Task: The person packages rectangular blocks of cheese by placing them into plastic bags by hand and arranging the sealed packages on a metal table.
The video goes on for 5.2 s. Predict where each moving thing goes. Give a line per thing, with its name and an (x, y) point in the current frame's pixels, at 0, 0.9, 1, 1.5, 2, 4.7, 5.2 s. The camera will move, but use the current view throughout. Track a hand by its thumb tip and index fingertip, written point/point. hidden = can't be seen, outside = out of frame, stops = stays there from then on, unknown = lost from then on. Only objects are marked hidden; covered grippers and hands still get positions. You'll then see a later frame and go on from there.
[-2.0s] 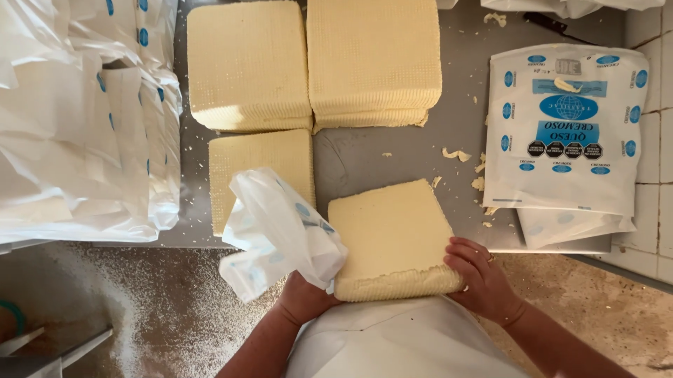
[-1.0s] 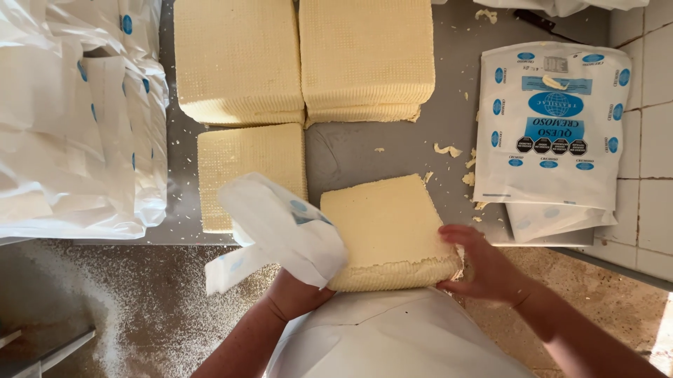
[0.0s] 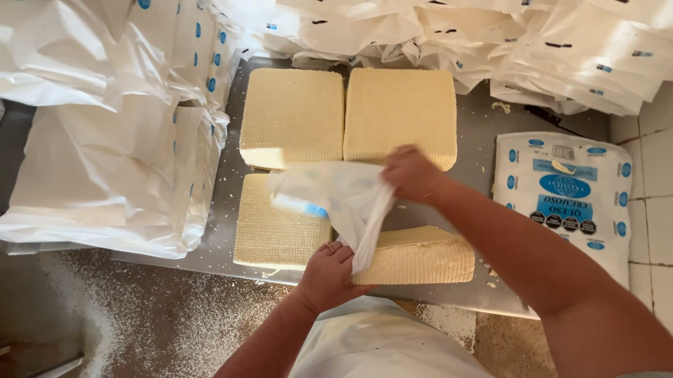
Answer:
block of pale yellow cheese: (412, 257) (402, 248) (399, 245) (402, 262) (405, 245) hidden hidden
white printed plastic cheese bag: (339, 202) (400, 230) (397, 224) (407, 268) (405, 237) (121, 152) (118, 132)
left hand: (376, 282)/(355, 261) (341, 271)/(341, 269) (343, 271)/(341, 267) (369, 288)/(348, 236) (375, 264)/(353, 228) (56, 98)/(22, 107) unknown
right hand: (382, 188)/(392, 183) (468, 268)/(464, 264) (461, 268)/(457, 261) (447, 237)/(445, 227) (429, 259)/(433, 218) unknown

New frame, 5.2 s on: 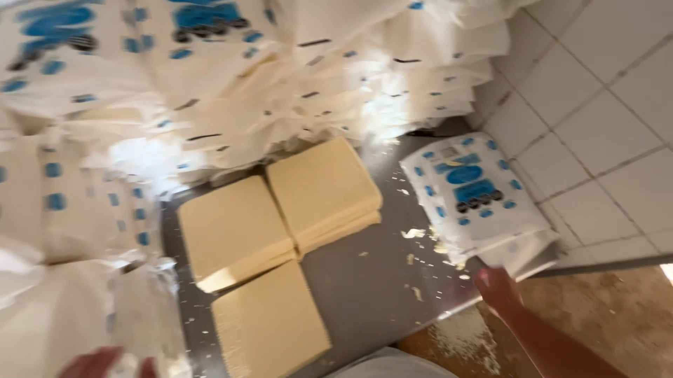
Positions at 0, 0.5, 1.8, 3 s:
white printed plastic cheese bag: hidden (517, 251) (456, 287) (457, 313)
right hand: (476, 273)/(479, 283) (506, 242)/(506, 242) (492, 288)/(521, 286) (508, 259)/(486, 257)

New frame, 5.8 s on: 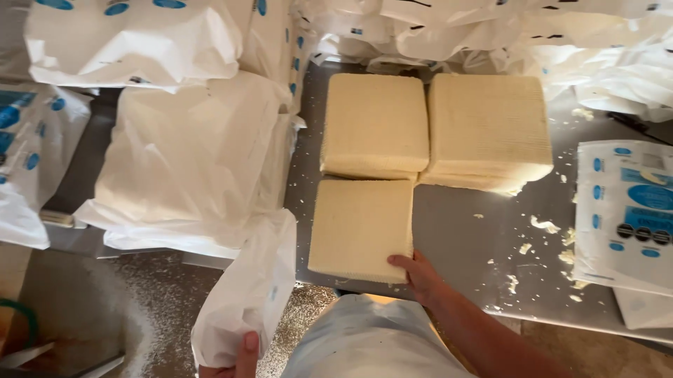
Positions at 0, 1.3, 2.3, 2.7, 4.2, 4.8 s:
block of pale yellow cheese: (363, 229) (508, 284) (521, 266) (514, 263) (524, 237) (498, 272)
white printed plastic cheese bag: (247, 294) (350, 269) (366, 229) (384, 222) (464, 221) (468, 282)
left hand: (257, 334)/(233, 318) (409, 332)/(402, 293) (433, 304)/(407, 266) (427, 303)/(423, 270) (416, 262)/(416, 262) (410, 285)/(401, 249)
right hand: (392, 260)/(394, 251) (529, 324)/(518, 301) (525, 309)/(519, 279) (530, 303)/(516, 266) (544, 270)/(542, 250) (535, 250)/(514, 247)

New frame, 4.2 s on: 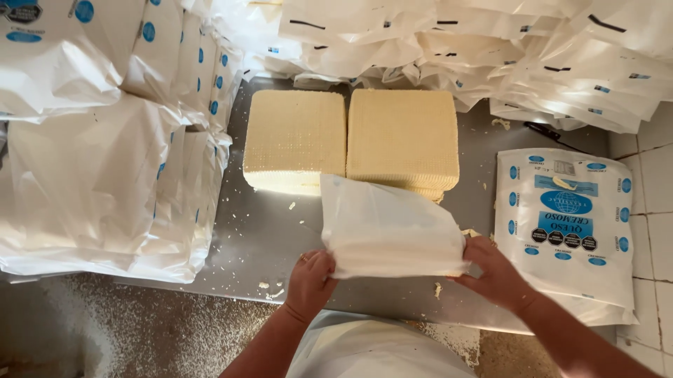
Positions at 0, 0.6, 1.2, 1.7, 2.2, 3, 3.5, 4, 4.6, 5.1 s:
block of pale yellow cheese: (394, 252) (390, 282) (391, 272) (393, 250) (212, 250) hidden hidden hidden hidden hidden
white printed plastic cheese bag: (389, 231) (394, 291) (398, 274) (394, 246) (160, 266) (10, 163) (49, 187) stops
white printed plastic cheese bag: hidden hidden hidden hidden hidden hidden hidden (566, 296) (562, 299) (608, 280)
left hand: (329, 274)/(328, 274) (336, 295)/(329, 259) (357, 294)/(349, 260) (356, 280)/(339, 251) (158, 308)/(156, 281) (5, 162)/(3, 189) unknown
right hand: (456, 278)/(453, 259) (454, 258)/(441, 255) (429, 296)/(426, 249) (419, 258)/(433, 237) unknown

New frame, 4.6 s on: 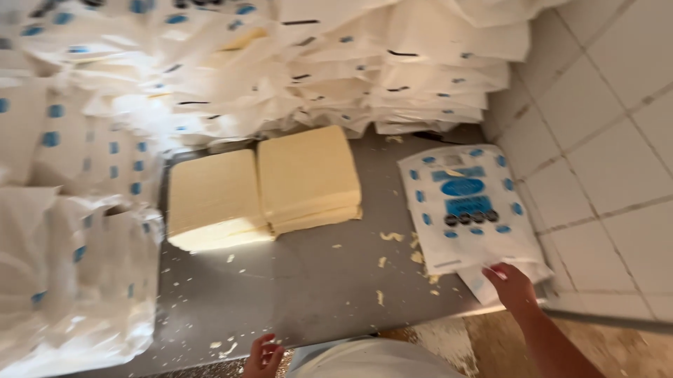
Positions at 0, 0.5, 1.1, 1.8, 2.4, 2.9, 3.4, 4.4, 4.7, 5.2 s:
block of pale yellow cheese: (308, 171) (308, 171) (308, 171) (308, 171) (308, 171) (308, 171) (308, 171) (308, 175) (314, 176) (319, 189)
white printed plastic cheese bag: (494, 281) (499, 251) (408, 276) (352, 302) (368, 283) (352, 298) (329, 299) (196, 324) (176, 361) (165, 337)
left hand: (284, 349)/(276, 337) (292, 338)/(288, 328) (383, 333)/(381, 312) (216, 323)/(278, 316) (290, 308)/(297, 315) (347, 332)/(342, 320) (320, 333)/(323, 319) outside/(196, 365) (187, 361)/(171, 346) (188, 349)/(174, 330)
right hand: (487, 270)/(492, 270) (501, 255)/(512, 261) (338, 314)/(364, 310) (432, 245)/(431, 262) (444, 243)/(440, 239) (366, 296)/(374, 292) (368, 278)/(365, 278) (364, 189)/(362, 190) (346, 168)/(356, 177) (348, 217)/(348, 210)

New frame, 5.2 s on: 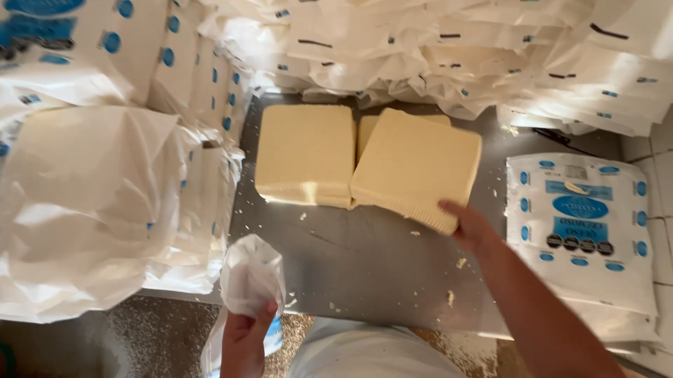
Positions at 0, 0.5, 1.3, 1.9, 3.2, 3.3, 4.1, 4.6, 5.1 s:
block of pale yellow cheese: (417, 168) (451, 243) (429, 298) (438, 295) (454, 290) (454, 287) (440, 280) (431, 284) (380, 280)
white printed plastic cheese bag: (250, 286) (261, 291) (324, 282) (332, 282) (438, 230) (437, 226) (435, 271) (431, 283) (383, 274)
left hand: (273, 305)/(257, 280) (287, 295)/(279, 280) (382, 325)/(362, 280) (392, 335)/(379, 281) (388, 294)/(368, 274) (389, 290)/(368, 274) (370, 296)/(368, 259) (385, 297)/(377, 265) (352, 292)/(343, 268)
right hand: (439, 205)/(436, 195) (488, 294)/(499, 260) (469, 346)/(469, 323) (475, 336)/(493, 310) (498, 273)/(493, 251) (504, 280)/(500, 261) (481, 278)/(480, 256) (460, 282)/(454, 254) (410, 286)/(417, 268)

